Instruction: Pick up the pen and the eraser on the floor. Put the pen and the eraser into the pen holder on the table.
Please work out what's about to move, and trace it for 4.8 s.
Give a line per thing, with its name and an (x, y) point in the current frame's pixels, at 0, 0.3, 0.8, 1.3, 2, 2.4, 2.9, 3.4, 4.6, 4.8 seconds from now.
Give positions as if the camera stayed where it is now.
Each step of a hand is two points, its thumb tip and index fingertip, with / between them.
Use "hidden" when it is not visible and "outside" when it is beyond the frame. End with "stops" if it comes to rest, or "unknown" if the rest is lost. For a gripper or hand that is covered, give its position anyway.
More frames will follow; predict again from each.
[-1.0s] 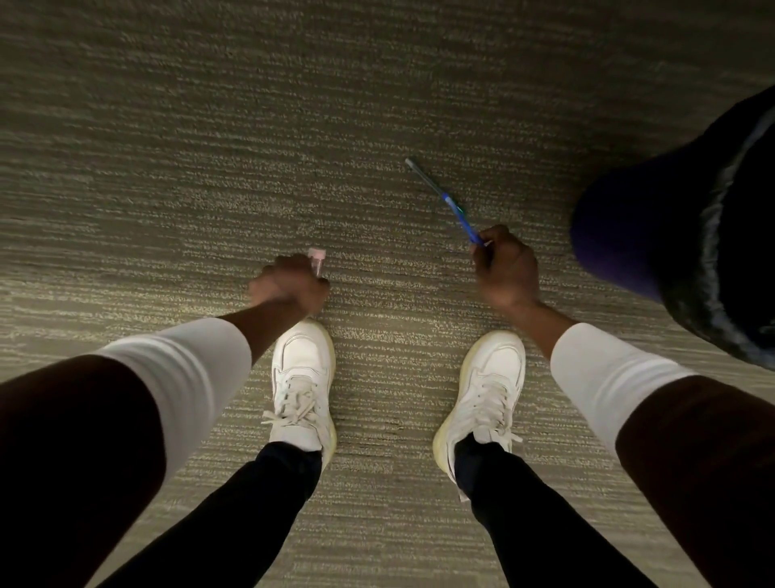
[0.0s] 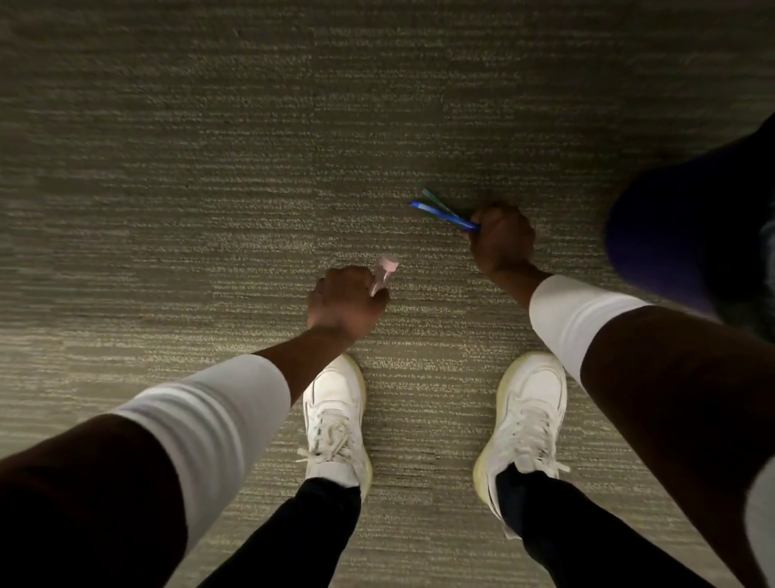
blue pen: (452, 218) (468, 245) (507, 207) (460, 239) (466, 236) (520, 276) outside hidden hidden hidden
green-capped pen: (443, 206) (465, 214) (465, 214) (465, 214) hidden hidden outside hidden hidden hidden
clear eraser tube with pink cap: (383, 275) (389, 283) (400, 306) (391, 286) (376, 257) (387, 287) (437, 287) hidden hidden hidden
left hand: (387, 287)/(372, 288) (399, 299)/(378, 304) (410, 321)/(395, 327) (401, 301)/(380, 310) (385, 269)/(366, 273) (404, 310)/(375, 305) (474, 371)/(420, 396) unknown
right hand: (471, 231)/(476, 224) (484, 252)/(491, 249) (509, 219)/(508, 222) (491, 239)/(478, 224) (471, 239)/(466, 216) (510, 277)/(523, 280) outside unknown

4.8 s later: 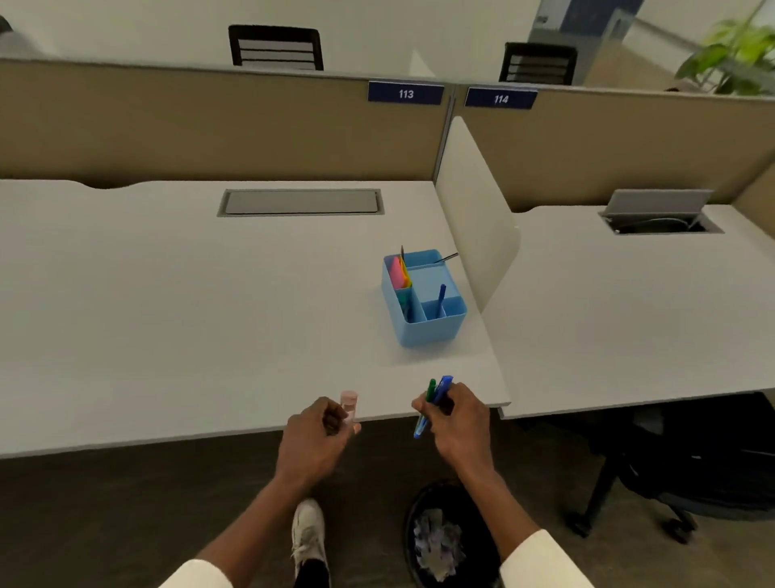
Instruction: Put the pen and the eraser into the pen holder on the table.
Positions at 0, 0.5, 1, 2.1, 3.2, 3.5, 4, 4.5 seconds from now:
blue pen: (432, 406) (448, 313) (456, 283) (442, 301) stops
green-capped pen: (429, 399) (444, 310) (452, 281) (438, 300) stops
clear eraser tube with pink cap: (348, 407) (342, 324) (356, 322) (367, 331) (441, 292) (463, 288) (452, 306) (450, 308)
left hand: (358, 424)/(345, 416) (347, 340)/(336, 331) (362, 335)/(352, 327) (373, 343)/(363, 336) (419, 305)/(401, 311) (413, 313)/(401, 323) (411, 317)/(402, 329) (412, 315)/(398, 332)
right hand: (415, 400)/(429, 396) (434, 308)/(450, 310) (442, 280)/(455, 285) (432, 309)/(448, 304) (442, 288)/(454, 286) (464, 284)/(476, 281) (447, 306)/(462, 301) (450, 308)/(461, 307)

